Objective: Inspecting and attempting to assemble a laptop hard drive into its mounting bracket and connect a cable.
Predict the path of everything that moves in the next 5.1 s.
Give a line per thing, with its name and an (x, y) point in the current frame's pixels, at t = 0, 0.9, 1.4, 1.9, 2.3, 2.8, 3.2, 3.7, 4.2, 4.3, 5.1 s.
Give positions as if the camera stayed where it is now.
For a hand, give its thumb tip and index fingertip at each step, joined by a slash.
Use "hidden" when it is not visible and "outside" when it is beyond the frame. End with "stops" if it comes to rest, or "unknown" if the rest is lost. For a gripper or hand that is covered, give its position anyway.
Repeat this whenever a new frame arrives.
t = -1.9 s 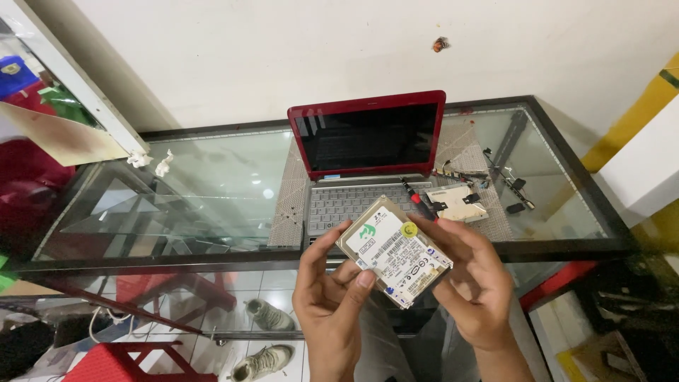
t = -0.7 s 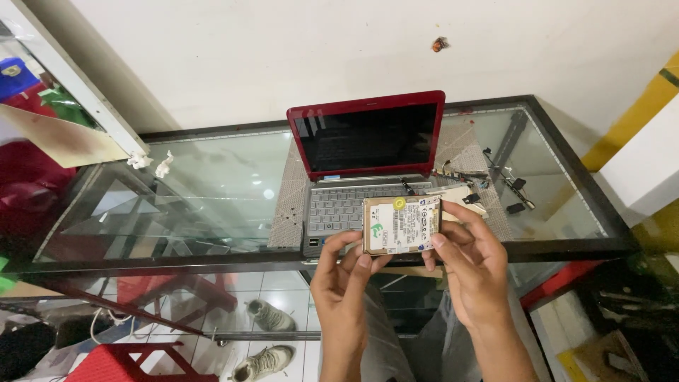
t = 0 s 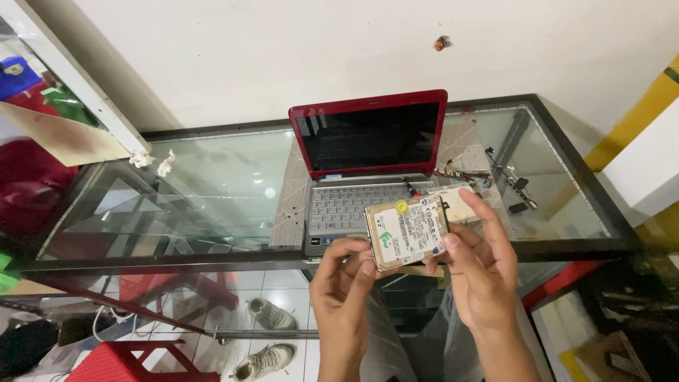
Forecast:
laptop hard drive: (407, 231) (437, 254) (414, 247) (402, 256) (399, 247) (402, 256) (400, 255) (381, 246) (354, 241) stops
red and black screwdriver: (411, 189) (411, 189) (411, 189) (411, 189) (411, 189) (411, 189) (411, 189) (411, 189) (430, 212) (430, 211) (469, 222)
left hand: (369, 262)/(366, 251) (415, 307)/(387, 272) (403, 292)/(364, 250) (359, 251)/(373, 263) (359, 248)/(374, 258) (369, 272)/(369, 259) (373, 269)/(373, 256) (386, 260)/(364, 249) (349, 238)/(346, 237) (349, 239)/(348, 235) (382, 246)/(353, 222)
right hand: (450, 240)/(463, 194) (483, 258)/(477, 211) (463, 259)/(445, 205) (435, 243)/(434, 243) (453, 258)/(426, 229) (464, 257)/(446, 235) (462, 247)/(441, 230) (429, 230)/(420, 226) (427, 234)/(441, 220) (436, 231)/(442, 220) (504, 250)/(505, 225)

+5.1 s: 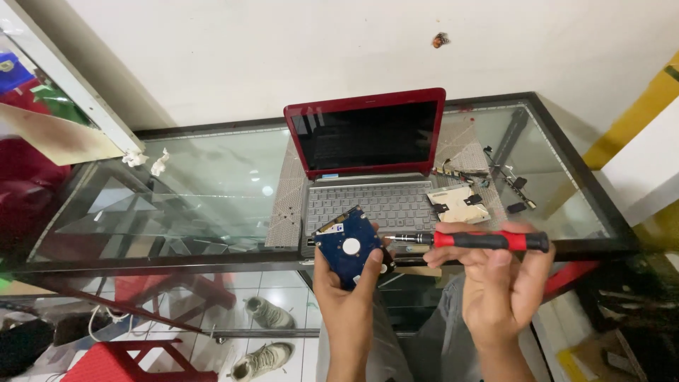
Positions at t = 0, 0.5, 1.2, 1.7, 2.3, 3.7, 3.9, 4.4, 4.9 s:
laptop hard drive: (353, 248) (356, 246) (354, 245) (354, 245) (357, 244) (351, 240) (359, 234) (349, 241) (367, 249)
red and black screwdriver: (472, 240) (463, 253) (457, 254) (457, 253) (457, 241) (442, 233) (440, 227) (461, 217) (483, 223)
left hand: (379, 250)/(350, 224) (379, 248)/(347, 228) (373, 248)/(350, 231) (374, 248)/(345, 229) (372, 250)/(349, 233) (365, 245)/(347, 231) (369, 240)/(348, 223) (361, 243)/(347, 218) (364, 247)/(365, 220)
right hand: (504, 255)/(505, 229) (481, 266)/(490, 241) (463, 267)/(472, 243) (464, 267)/(472, 246) (459, 254)/(466, 235) (457, 241)/(470, 215) (450, 238)/(459, 213) (483, 222)/(511, 216) (517, 224)/(541, 211)

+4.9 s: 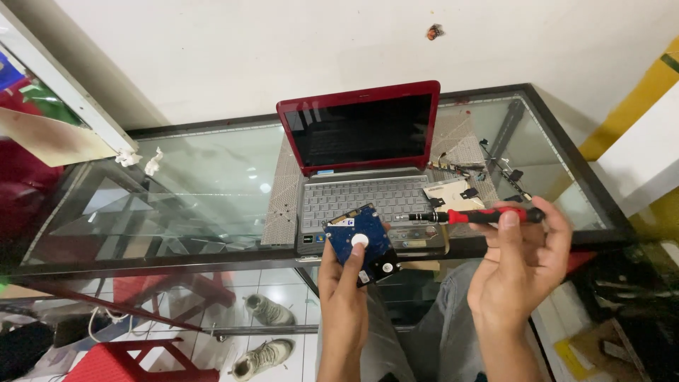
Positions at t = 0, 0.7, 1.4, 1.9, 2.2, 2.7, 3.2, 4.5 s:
laptop hard drive: (361, 245) (360, 248) (358, 243) (369, 245) (399, 265) (397, 257) (406, 257) (397, 248)
red and black screwdriver: (472, 216) (475, 247) (432, 244) (508, 208) (482, 190) (446, 216) (461, 204) (460, 212)
left hand: (358, 243)/(359, 216) (358, 257)/(357, 238) (356, 250)/(358, 239) (373, 256)/(371, 233) (400, 269)/(405, 265) (386, 262)/(411, 256) (353, 265)/(356, 221) (382, 256)/(376, 225)
right hand: (511, 216)/(535, 203) (510, 258)/(562, 261) (452, 268)/(465, 264) (549, 214)/(566, 212) (494, 207)/(487, 199) (428, 242)/(423, 228) (443, 233)/(430, 223) (422, 241)/(421, 219)

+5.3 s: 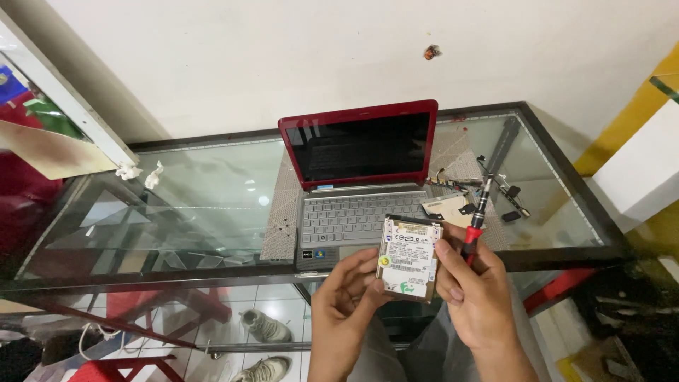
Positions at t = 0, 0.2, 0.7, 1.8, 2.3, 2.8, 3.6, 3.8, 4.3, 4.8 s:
laptop hard drive: (410, 258) (402, 251) (402, 249) (376, 249) (385, 253) (386, 272) (371, 255) (376, 253) (363, 240) (343, 237)
red and black screwdriver: (476, 222) (454, 232) (453, 238) (417, 252) (423, 252) (456, 271) (437, 258) (434, 255) (428, 252) (393, 215)
left hand: (382, 281)/(377, 252) (375, 276)/(371, 253) (375, 278)/(368, 250) (384, 273)/(370, 245) (400, 279)/(371, 238) (401, 290)/(362, 243) (377, 267)/(349, 233) (383, 263)/(353, 232) (362, 255)/(354, 238) (345, 248)/(333, 232)
right hand: (445, 252)/(442, 228) (427, 268)/(420, 236) (428, 277)/(422, 233) (383, 295)/(383, 239) (397, 287)/(387, 240) (418, 292)/(403, 273) (406, 276)/(392, 263) (395, 272)/(393, 256) (390, 262)/(392, 245) (400, 236)/(397, 203)

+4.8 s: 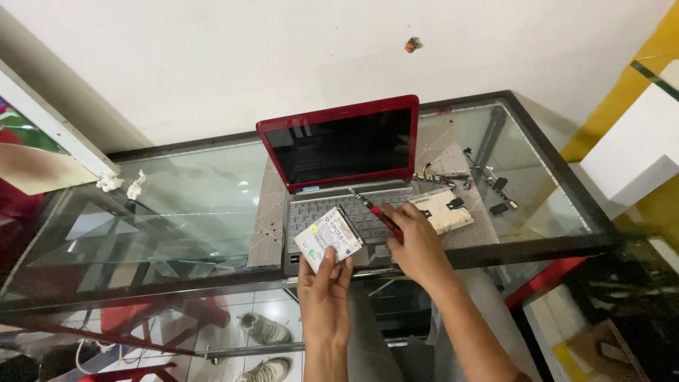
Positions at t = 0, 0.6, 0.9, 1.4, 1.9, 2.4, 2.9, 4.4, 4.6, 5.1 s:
laptop hard drive: (328, 240) (336, 243) (344, 243) (337, 249) (347, 244) (347, 245) (349, 249) (344, 252) stops
small black module with thin wire: (498, 208) (498, 208) (502, 210) (488, 195) (531, 136) (508, 132) (460, 200) (452, 207) (456, 205) (462, 175)
left hand: (329, 251)/(318, 235) (336, 252)/(324, 242) (342, 253)/(332, 242) (338, 253)/(321, 243) (345, 253)/(327, 241) (344, 254)/(334, 241) (346, 256)/(336, 244) (340, 259)/(332, 245) (341, 257)/(332, 245) (335, 256)/(325, 244)
right hand: (387, 235)/(383, 202) (487, 206)/(489, 193) (483, 207)/(495, 202) (485, 206)/(490, 194) (531, 147)/(533, 138) (511, 141)/(514, 137) (489, 192)/(489, 176) (444, 230)/(444, 203) (457, 205)/(459, 195) (470, 182)/(467, 172)

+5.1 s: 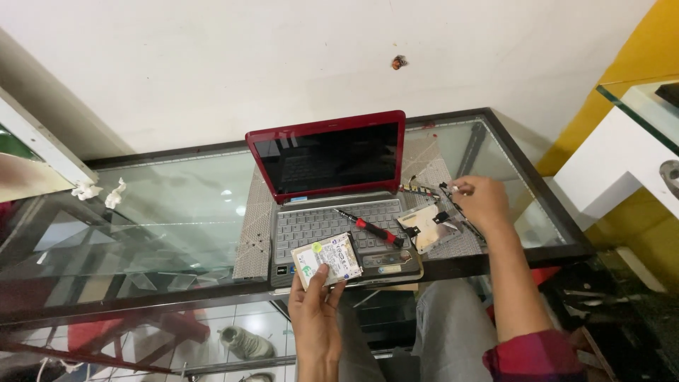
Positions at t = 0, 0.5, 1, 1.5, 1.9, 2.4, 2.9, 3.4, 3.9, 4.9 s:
laptop hard drive: (327, 261) (323, 263) (327, 264) (342, 267) (341, 269) (347, 274) (347, 273) (342, 272) (332, 274) (340, 272)
small black module with thin wire: (446, 188) (445, 164) (443, 178) (425, 191) (437, 216) (443, 237) (437, 195) (463, 172) (454, 242) (454, 242)
long black cable with connectors: (463, 218) (463, 218) (463, 218) (463, 218) (463, 218) (463, 218) (463, 218) (463, 218) (438, 179) hidden
left hand: (322, 268)/(312, 256) (319, 271)/(310, 258) (323, 270)/(314, 258) (346, 271)/(315, 249) (344, 273)/(327, 258) (351, 281)/(331, 261) (348, 280)/(328, 263) (346, 279)/(325, 263) (335, 279)/(316, 264) (342, 279)/(322, 263)
right hand: (453, 195)/(450, 185) (473, 173)/(467, 165) (467, 185)/(464, 169) (429, 195)/(439, 193) (444, 228)/(443, 208) (453, 253)/(455, 230) (438, 207)/(446, 198) (452, 177)/(459, 159) (430, 164)/(432, 159) (457, 138)/(450, 123)

